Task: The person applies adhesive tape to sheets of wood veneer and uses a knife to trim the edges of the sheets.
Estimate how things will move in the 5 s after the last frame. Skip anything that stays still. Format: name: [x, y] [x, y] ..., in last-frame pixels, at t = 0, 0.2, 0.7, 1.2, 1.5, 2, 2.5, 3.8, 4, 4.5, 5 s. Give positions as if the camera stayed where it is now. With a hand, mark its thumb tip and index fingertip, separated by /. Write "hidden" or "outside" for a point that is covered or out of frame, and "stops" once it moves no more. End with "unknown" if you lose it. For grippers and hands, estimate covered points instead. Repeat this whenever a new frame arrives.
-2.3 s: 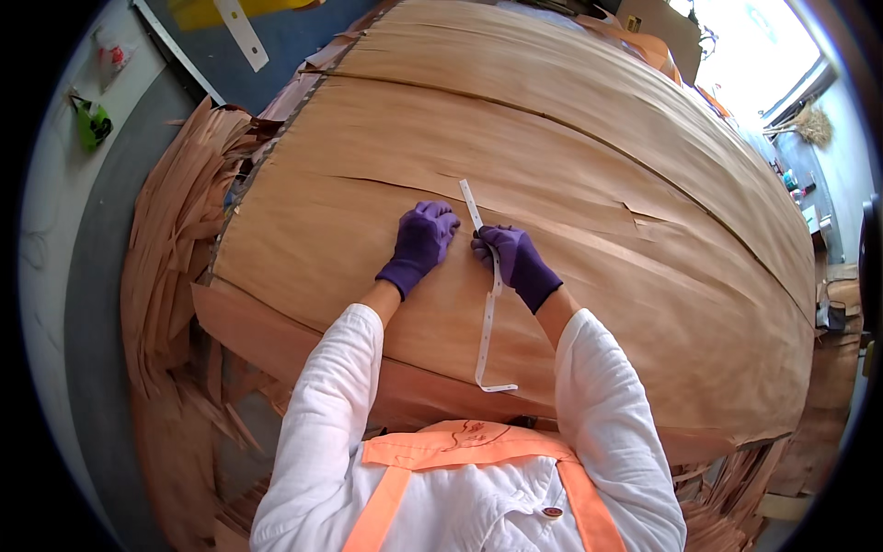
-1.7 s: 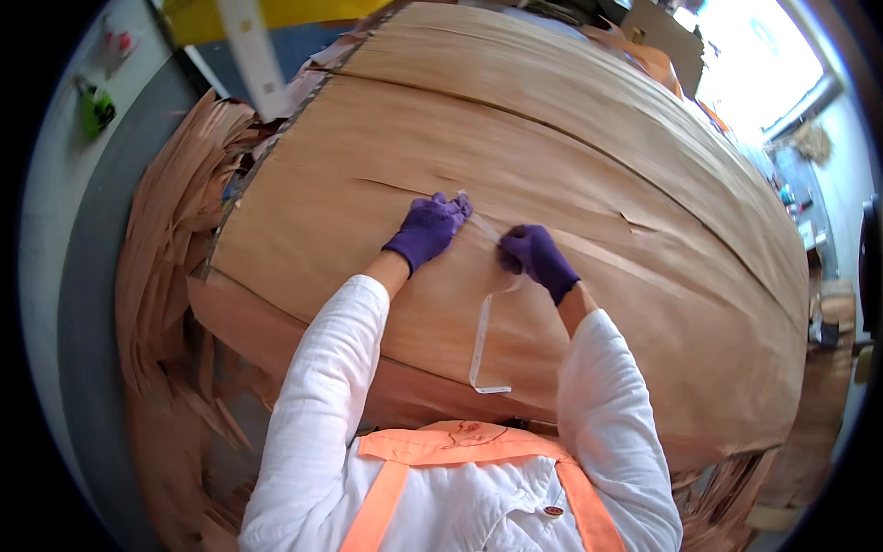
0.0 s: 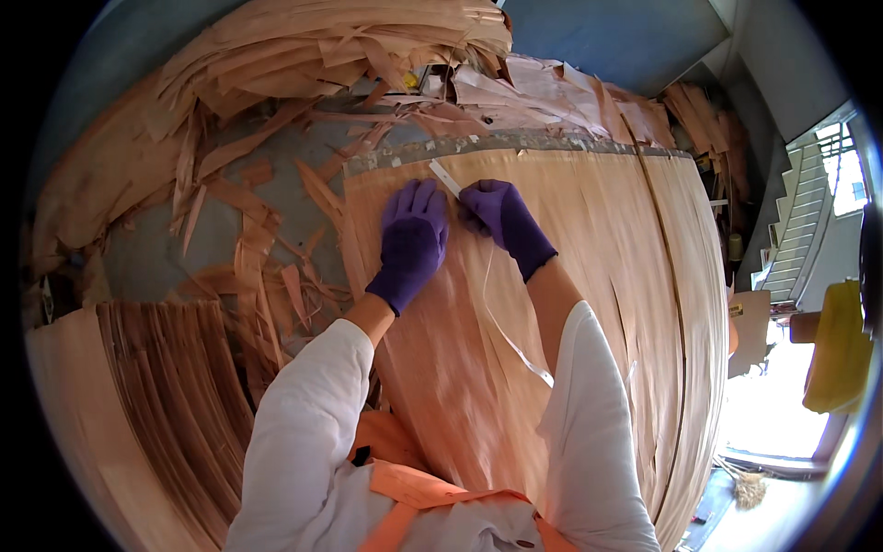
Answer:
white perforated tape strip: [488, 269] [482, 274] [670, 275] [511, 380] [484, 359] [515, 371] [566, 386] [576, 282] [591, 299] [603, 335] [614, 367]
left hand: [441, 216]/[440, 190] [438, 213]/[445, 180] [440, 205]/[447, 177] [462, 399]/[475, 381] [466, 398]/[476, 379] [486, 392]/[502, 366] [496, 385]/[510, 359] [560, 210]/[576, 203] [565, 210]/[574, 206] [591, 271]/[608, 266] [589, 291]/[601, 294]
right hand: [461, 193]/[459, 204] [457, 195]/[456, 206] [706, 221]/[706, 212] [527, 380]/[524, 385] [491, 360]/[508, 362] [524, 374]/[531, 376] [570, 404]/[568, 401] [576, 234]/[576, 234] [599, 251]/[593, 258] [613, 320]/[603, 323] [626, 367]/[620, 368]

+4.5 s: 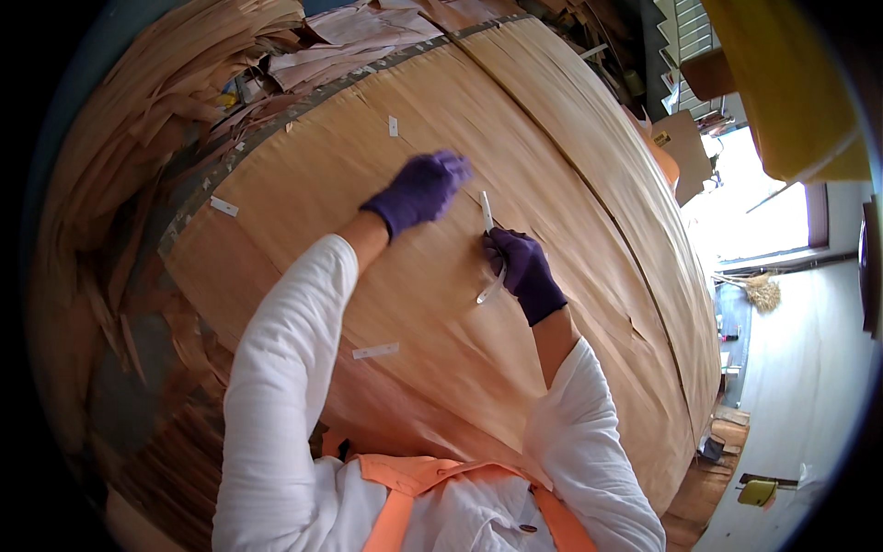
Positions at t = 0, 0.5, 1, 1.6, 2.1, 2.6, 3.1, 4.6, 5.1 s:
white perforated tape strip: [494, 248] [524, 277] [577, 517] [491, 456] [480, 464] [554, 511] [567, 501] [561, 501] [593, 525]
left hand: [446, 190]/[462, 176] [456, 211]/[472, 206] [479, 401]/[498, 400] [464, 448]/[482, 444] [470, 450]/[490, 440] [464, 440]/[488, 433] [541, 501]/[555, 497] [555, 488]/[568, 483] [580, 516]/[588, 513]
right hand: [497, 228]/[487, 237] [537, 271]/[533, 273] [581, 514]/[575, 517] [499, 458]/[489, 456] [478, 472]/[470, 471] [550, 520]/[548, 513] [564, 507]/[560, 502] [562, 511]/[557, 510] [590, 532]/[586, 530]

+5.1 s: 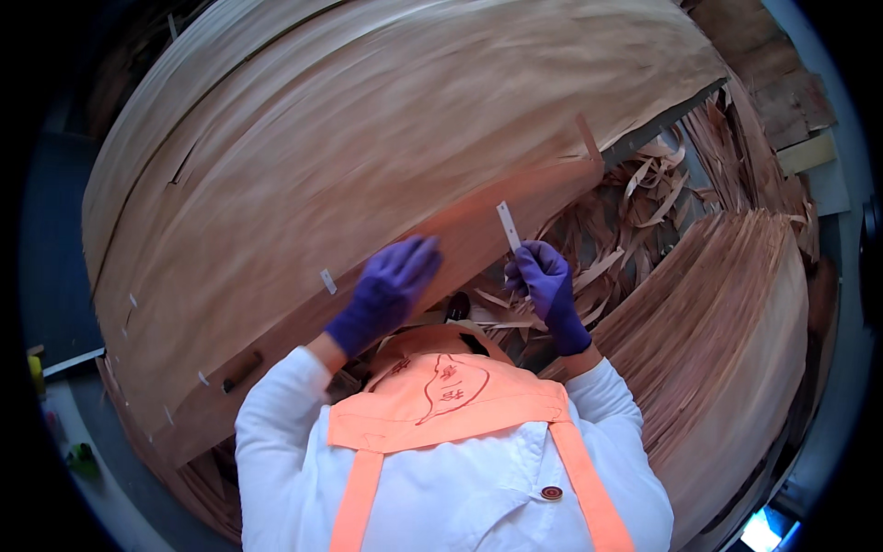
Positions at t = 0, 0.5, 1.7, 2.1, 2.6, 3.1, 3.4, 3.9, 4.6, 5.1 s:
white perforated tape strip: [512, 235] [514, 186] [558, 167] [563, 186] [629, 182] [478, 154] [288, 163] [209, 181] [185, 142] [209, 152]
left hand: [419, 280]/[433, 256] [487, 218]/[498, 195] [523, 191]/[531, 168] [542, 182]/[549, 163] [549, 169]/[550, 161] [227, 214]/[209, 199] [221, 210]/[207, 195] [189, 205]/[182, 193] [205, 166]/[197, 153] [207, 164]/[205, 145]
right hand: [521, 250]/[513, 253] [524, 195]/[518, 201] [566, 172]/[561, 179] [571, 195]/[569, 203] [630, 181]/[628, 187] [482, 157]/[483, 162] [290, 164]/[300, 167] [207, 178]/[217, 183] [183, 140]/[192, 144] [206, 150]/[210, 153]

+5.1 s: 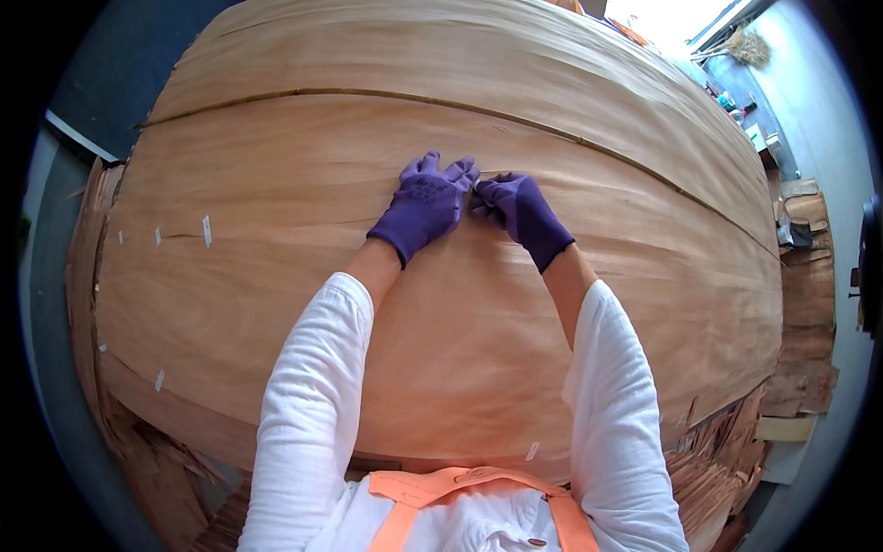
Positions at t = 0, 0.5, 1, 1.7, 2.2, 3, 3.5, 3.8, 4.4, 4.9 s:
white perforated tape strip: [476, 186] [519, 175] [422, 243] [284, 196] [305, 199] [316, 195] [337, 214] [347, 223] [357, 282] [357, 282]
left hand: [459, 193]/[471, 168] [460, 192]/[474, 169] [365, 241]/[343, 196] [350, 224]/[342, 197] [345, 211]/[346, 176] [344, 206]/[352, 182] [344, 208]/[352, 180] [346, 207]/[353, 179] [352, 200]/[363, 174] [246, 242]/[239, 217]
right hand: [479, 184]/[477, 190] [526, 176]/[526, 186] [470, 227]/[464, 225] [354, 174]/[356, 160] [360, 185]/[366, 179] [397, 170]/[404, 171] [395, 205]/[411, 205] [409, 208]/[431, 197] [485, 221]/[488, 200] [519, 431]/[519, 417]

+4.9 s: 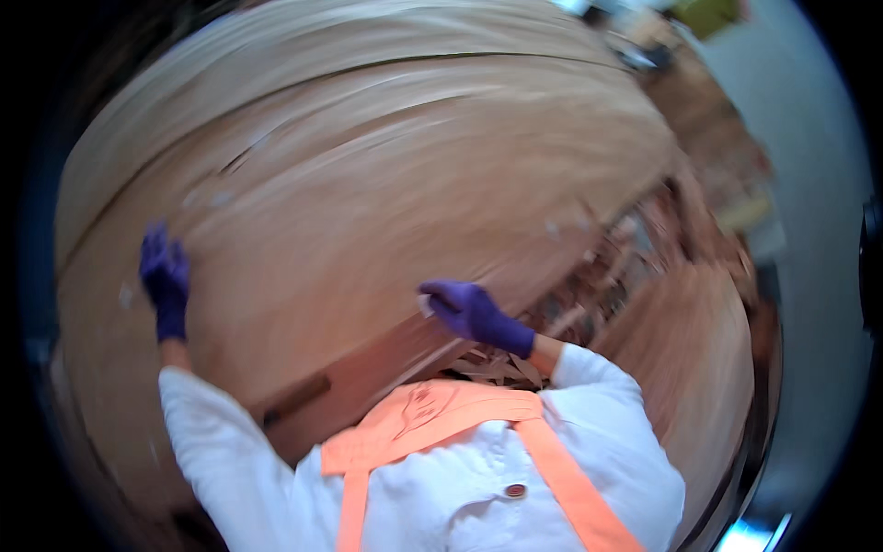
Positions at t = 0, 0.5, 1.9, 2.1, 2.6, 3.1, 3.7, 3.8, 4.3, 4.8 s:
wooden-handled knife: [294, 399] [294, 399] [134, 462] [137, 456] [131, 459] [129, 457] [147, 458] [155, 457] [202, 451] [268, 436]
long reddish veneer strip: [373, 379] [373, 379] [241, 420] [236, 416] [227, 431] [224, 440] [228, 443] [231, 444] [227, 454] [280, 431]
left hand: [177, 242]/[166, 224] [211, 468]/[195, 468] [138, 446]/[136, 439] [142, 443]/[141, 440] [135, 448]/[141, 450] [134, 447]/[140, 451] [136, 442]/[138, 437] [136, 442]/[139, 437] [146, 459]/[155, 464] [178, 434]/[196, 443]
right hand: [437, 300]/[431, 287] [372, 374]/[355, 370] [147, 460]/[146, 450] [146, 451]/[141, 441] [141, 456]/[135, 443] [138, 454]/[133, 441] [162, 451]/[156, 440] [172, 450]/[167, 438] [225, 444]/[225, 433] [289, 428]/[292, 414]

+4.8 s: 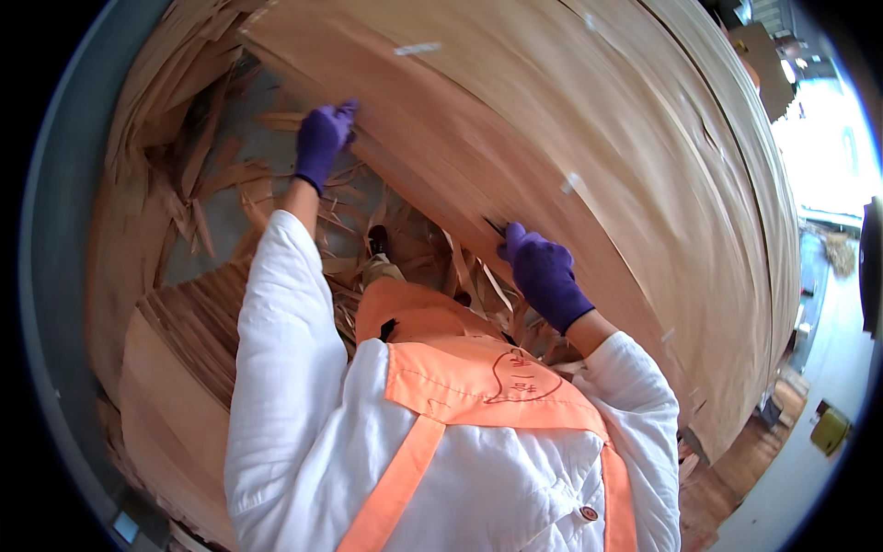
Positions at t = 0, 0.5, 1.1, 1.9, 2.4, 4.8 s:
wooden-handled knife: [504, 233] [569, 297] [585, 324] [662, 414] [669, 472] [586, 472]
long reddish veneer strip: [462, 232] [511, 269] [512, 287] [551, 360] [566, 341] [784, 410]
left hand: [355, 98]/[346, 127] [358, 131]/[375, 138] [457, 207]/[462, 199] [457, 210]/[458, 206] [475, 206]/[470, 200] unknown
right hand: [503, 247]/[521, 244] [570, 309]/[575, 306] [588, 334]/[589, 331] [666, 418]/[665, 415] [666, 474]/[669, 473] [584, 474]/[584, 472]

